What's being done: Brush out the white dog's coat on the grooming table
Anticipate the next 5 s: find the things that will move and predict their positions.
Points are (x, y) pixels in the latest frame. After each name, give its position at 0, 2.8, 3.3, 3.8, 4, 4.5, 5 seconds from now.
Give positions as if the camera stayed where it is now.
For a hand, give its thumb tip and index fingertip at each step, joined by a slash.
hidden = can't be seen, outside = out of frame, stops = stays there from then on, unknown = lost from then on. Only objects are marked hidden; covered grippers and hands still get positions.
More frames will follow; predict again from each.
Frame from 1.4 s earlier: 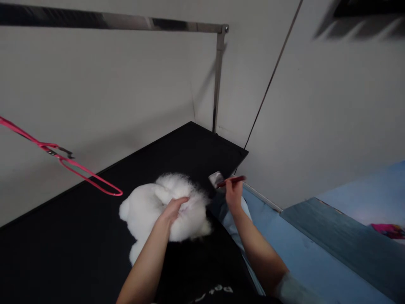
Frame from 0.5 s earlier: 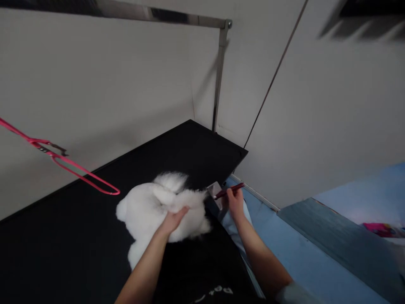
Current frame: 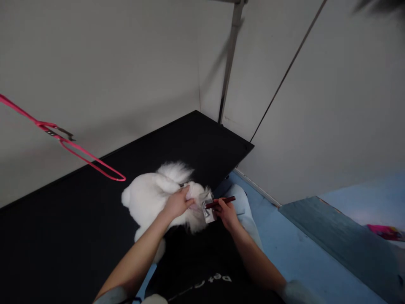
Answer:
red-handled slicker brush: (215, 205) (229, 179) (211, 193) (218, 194) (243, 198) (207, 222) (220, 226)
right hand: (217, 197)/(217, 199) (228, 175)/(229, 177) (222, 184)/(223, 184) (227, 188)/(229, 189) (246, 199)/(245, 199) (211, 236)/(204, 237) (220, 232)/(213, 236)

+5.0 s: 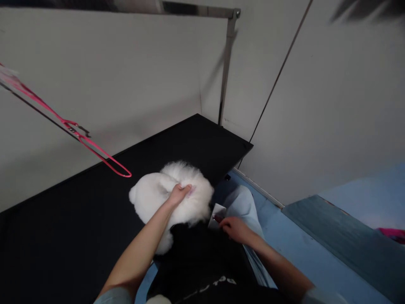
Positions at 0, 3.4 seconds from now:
left hand: (194, 186)/(191, 193) (190, 203)/(189, 183)

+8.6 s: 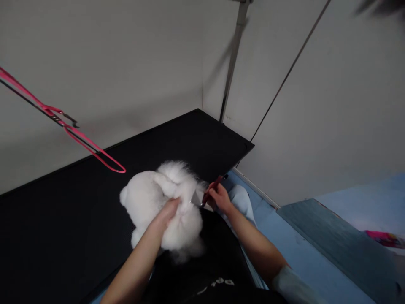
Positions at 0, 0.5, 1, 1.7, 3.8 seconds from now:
red-handled slicker brush: (205, 194) (210, 189) (221, 180) (197, 206) (203, 197)
right hand: (211, 189)/(212, 188) (218, 184)/(219, 182) (224, 179)/(222, 181) (205, 196)/(206, 196) (215, 185)/(218, 184)

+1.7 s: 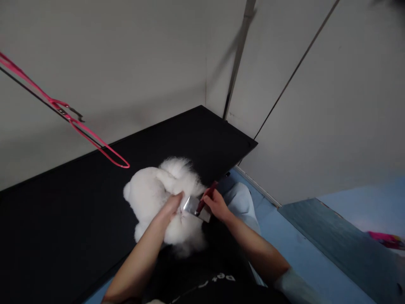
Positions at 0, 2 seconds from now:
red-handled slicker brush: (199, 203) (205, 193)
left hand: (185, 192)/(188, 191) (189, 196)/(195, 196)
right hand: (207, 193)/(208, 193) (216, 182)/(219, 181)

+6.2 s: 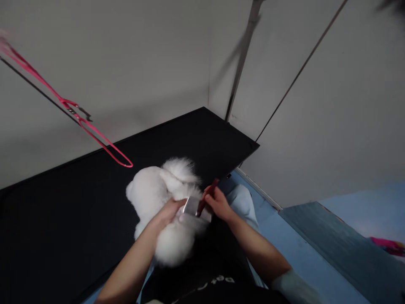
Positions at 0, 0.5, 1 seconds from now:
red-handled slicker brush: hidden (203, 180) (172, 205)

